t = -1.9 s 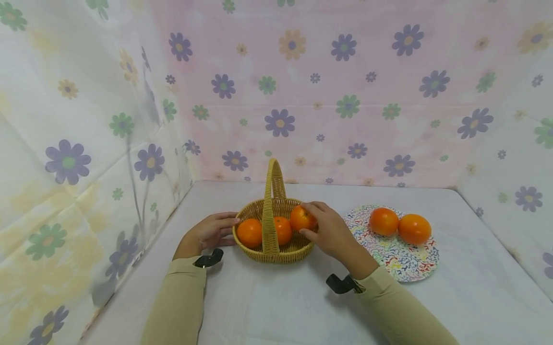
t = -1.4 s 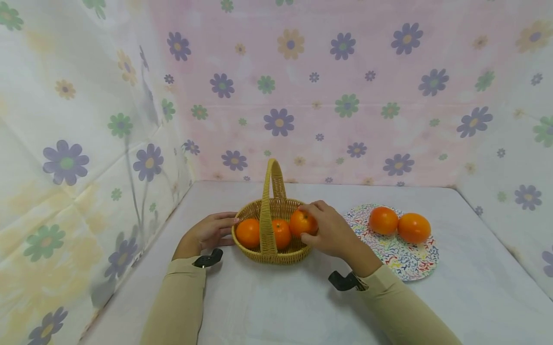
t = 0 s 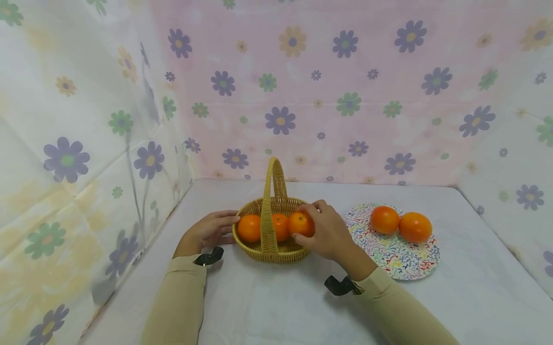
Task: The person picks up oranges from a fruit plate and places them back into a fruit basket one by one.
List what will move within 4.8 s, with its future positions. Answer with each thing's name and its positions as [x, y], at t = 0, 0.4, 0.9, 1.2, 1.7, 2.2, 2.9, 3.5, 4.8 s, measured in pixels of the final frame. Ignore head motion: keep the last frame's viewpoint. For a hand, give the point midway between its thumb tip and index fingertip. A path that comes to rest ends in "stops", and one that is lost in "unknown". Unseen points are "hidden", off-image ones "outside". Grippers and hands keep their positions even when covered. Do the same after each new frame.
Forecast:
orange: [302, 225] [297, 233] [295, 234] [295, 235] [290, 238] stops
right hand: [291, 222] [286, 231] [285, 231] [284, 232] [281, 233] [277, 234] [278, 230] [304, 211] [366, 203]

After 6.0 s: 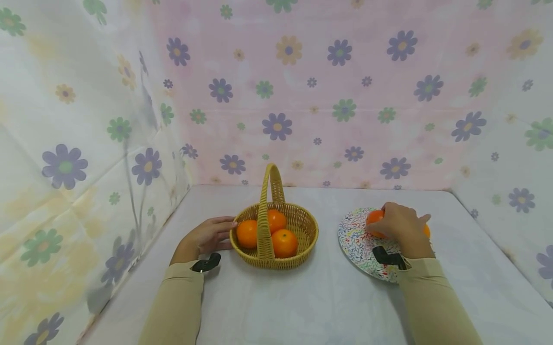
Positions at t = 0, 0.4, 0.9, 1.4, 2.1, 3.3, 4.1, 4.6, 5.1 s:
orange: [379, 223] [376, 219] [369, 213] [360, 209] [343, 210] [317, 215] [303, 220] [301, 224] [299, 229]
right hand: [370, 221] [368, 218] [361, 212] [353, 207] [335, 207] [309, 212] [297, 217] [294, 223] [293, 226]

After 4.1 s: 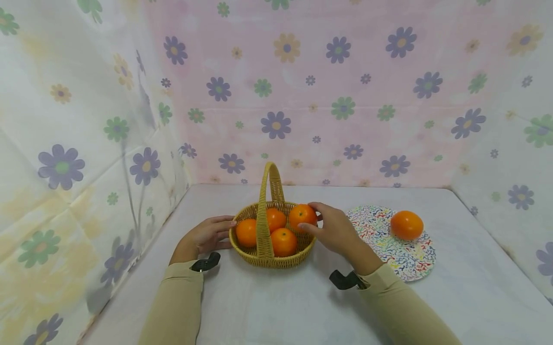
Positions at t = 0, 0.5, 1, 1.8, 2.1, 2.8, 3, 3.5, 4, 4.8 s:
orange: [302, 218] [300, 223] [299, 228] stops
right hand: [296, 216] [294, 221] [292, 225] [292, 228] [292, 228] [295, 226] [297, 224] [309, 219] [337, 217] [385, 207]

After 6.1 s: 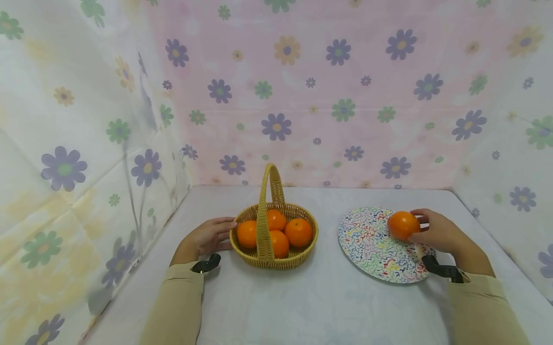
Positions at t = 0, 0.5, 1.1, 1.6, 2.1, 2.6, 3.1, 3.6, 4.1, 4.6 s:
orange: [404, 225] [393, 225] [383, 226] [380, 223] [373, 221] [368, 227] [363, 228] [349, 225] [328, 216] [299, 213]
right hand: [402, 226] [390, 224] [376, 222] [372, 219] [367, 219] [365, 224] [358, 222] [345, 222] [323, 213] [293, 209]

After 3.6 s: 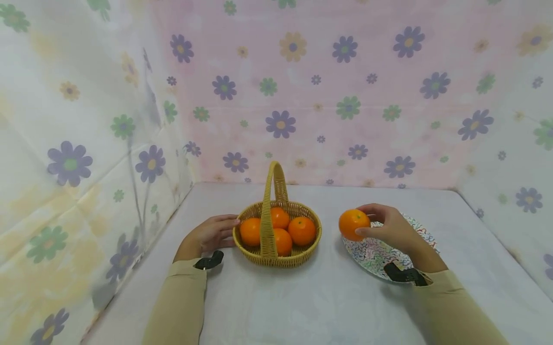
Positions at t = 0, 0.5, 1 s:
orange: [354, 224] [333, 215] [303, 212]
right hand: [349, 221] [327, 212] [297, 207]

